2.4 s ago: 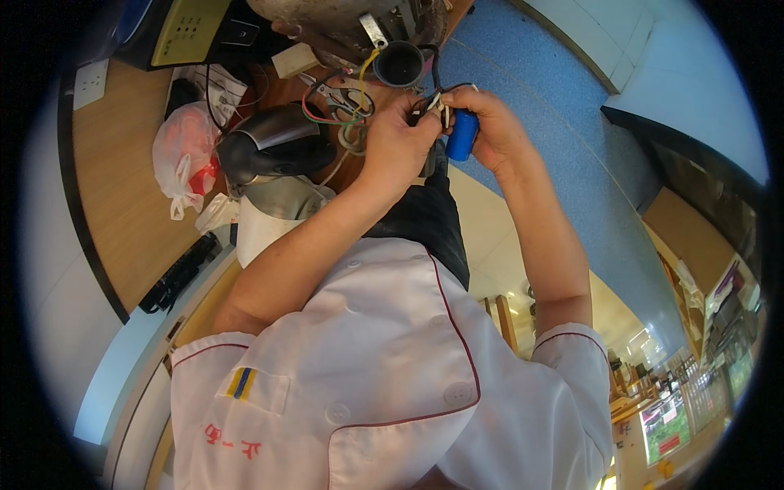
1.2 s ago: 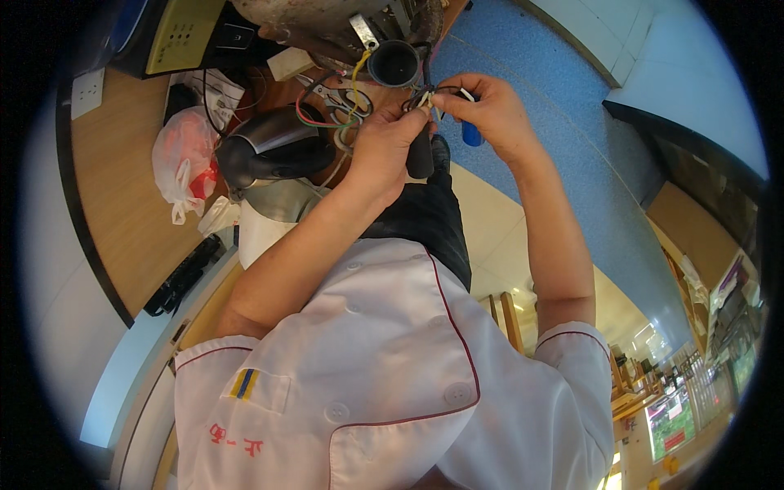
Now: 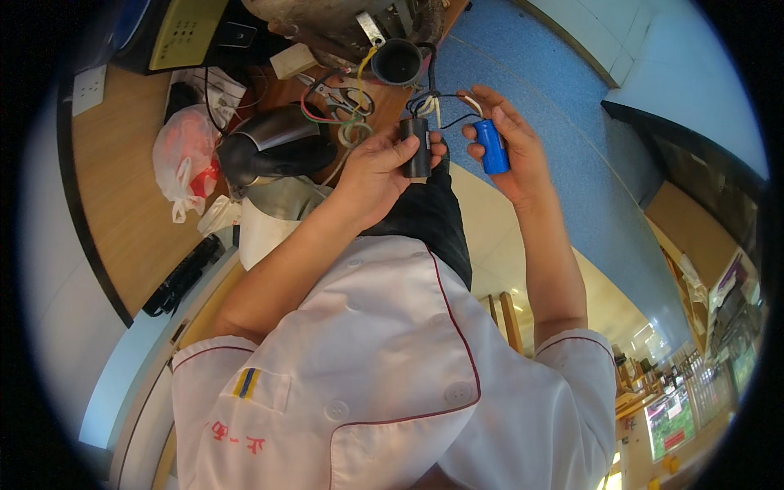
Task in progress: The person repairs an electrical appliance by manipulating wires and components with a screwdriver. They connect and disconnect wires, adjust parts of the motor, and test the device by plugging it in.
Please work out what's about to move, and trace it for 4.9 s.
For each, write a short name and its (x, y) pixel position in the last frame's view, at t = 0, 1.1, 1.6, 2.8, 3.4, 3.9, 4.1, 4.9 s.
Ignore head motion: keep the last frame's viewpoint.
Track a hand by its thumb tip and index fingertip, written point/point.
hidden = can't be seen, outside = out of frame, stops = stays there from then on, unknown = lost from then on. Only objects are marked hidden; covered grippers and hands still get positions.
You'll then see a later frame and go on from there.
blue cylindrical capacitor: (491, 147) (488, 142) (486, 146) (485, 146) (481, 146) (478, 144) (478, 143) (468, 141)
black cylindrical capacitor: (415, 148) (407, 145) (406, 143) (413, 144) (413, 145) (415, 145) (418, 144) (428, 137)
left hand: (411, 128)/(426, 122) (381, 114)/(425, 123) (386, 112)/(428, 133) (386, 114)/(433, 129) (387, 113)/(433, 128) (388, 114)/(433, 126) (398, 118)/(433, 125) (436, 167)/(427, 114)
right hand: (500, 102)/(474, 90) (511, 106)/(466, 89) (511, 121)/(468, 90) (505, 133)/(470, 91) (505, 143)/(471, 90) (495, 150)/(472, 89) (481, 139)/(476, 91) (441, 146)/(449, 124)

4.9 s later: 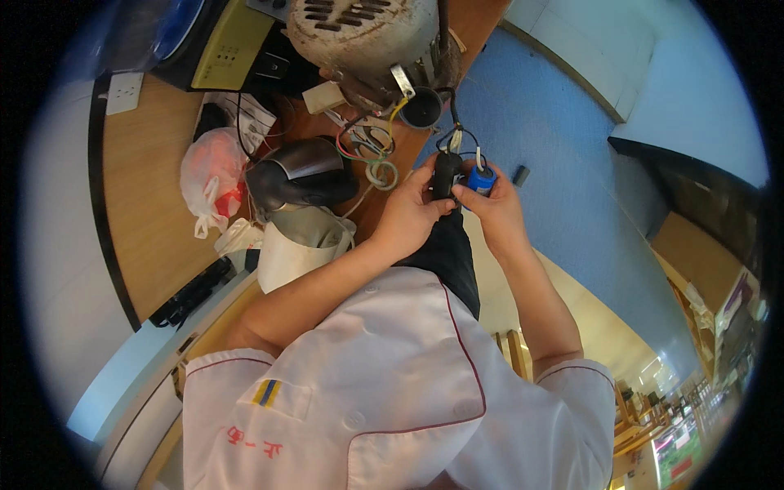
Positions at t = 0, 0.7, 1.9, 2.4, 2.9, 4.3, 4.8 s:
blue cylindrical capacitor: (480, 181) (476, 178) (471, 168) (463, 121) (457, 98) (461, 103) (461, 103)
black cylindrical capacitor: (445, 176) (439, 172) (448, 159) (441, 88) (427, 85) (451, 91) (451, 91)
left hand: (451, 204)/(444, 155) (450, 191)/(438, 157) (439, 197)/(435, 149) (367, 251)/(374, 218) (357, 257)/(363, 225) (268, 262)/(268, 254) (276, 280)/(282, 277)
right hand: (456, 185)/(464, 165) (448, 181)/(456, 161) (453, 163)/(455, 142) (442, 94)/(451, 86) (423, 103)/(449, 90) (458, 168)/(460, 171) (506, 233)/(510, 237)

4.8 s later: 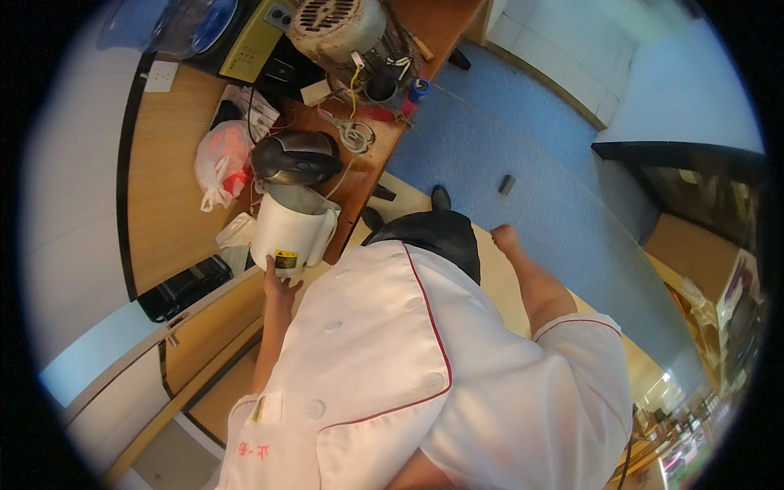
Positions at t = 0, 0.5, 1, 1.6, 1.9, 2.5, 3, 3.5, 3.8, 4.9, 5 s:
gray cylindrical capacitor cover: (506, 185) (506, 185) (506, 185) (506, 185) (506, 185) (506, 185) (507, 183) (485, 211) (491, 212) (528, 189) (470, 194)
left hand: (269, 256)/(275, 258) (272, 249)/(280, 240) (287, 255)/(279, 247) (295, 270)/(299, 269) (385, 265)/(395, 268) (454, 231)/(456, 220) (442, 220)/(442, 203) (467, 221)/(455, 205) (470, 195)/(473, 192) (536, 213)/(531, 171) (478, 202)/(458, 170)
right hand: (489, 230)/(493, 234) (484, 240)/(485, 244) (500, 290)/(500, 294) (537, 269)/(534, 267) (552, 268)/(550, 271) (507, 210)/(510, 201) (496, 192)/(501, 188) (489, 225)/(490, 206) (501, 217)/(499, 197) (558, 170)/(524, 146) (553, 173)/(536, 156)

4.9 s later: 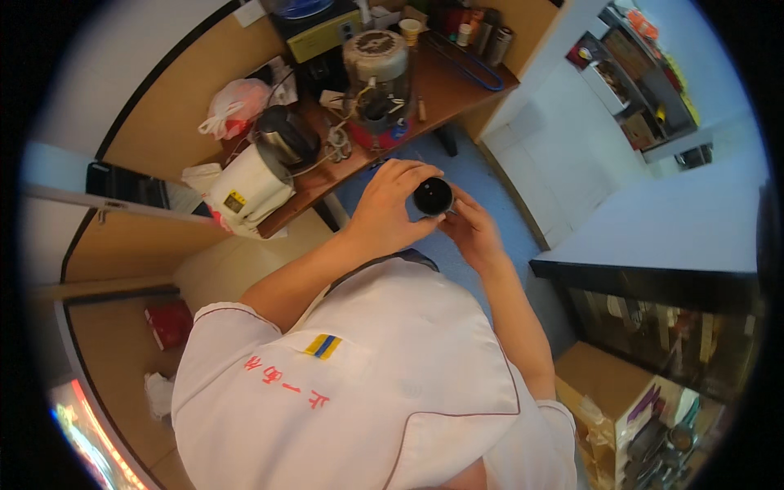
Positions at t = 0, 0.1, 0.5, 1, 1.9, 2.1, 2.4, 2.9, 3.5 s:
gray cylindrical capacitor cover: (432, 197) (392, 192) (322, 186) (309, 178) stops
left hand: (432, 213)/(435, 173) (396, 206)/(391, 175) (329, 195)/(321, 175) (309, 192)/(311, 168) (330, 193)/(335, 175) (459, 219)/(472, 188) (505, 162)/(505, 150) (399, 206)/(404, 205) (321, 256)/(321, 249)
right hand: (463, 202)/(447, 184) (466, 219)/(458, 209) (494, 316)/(493, 312) (476, 336)/(476, 336) (493, 328)/(496, 330) (513, 261)/(501, 258) (540, 179)/(522, 157) (494, 323)/(496, 326) (486, 330)/(485, 322)

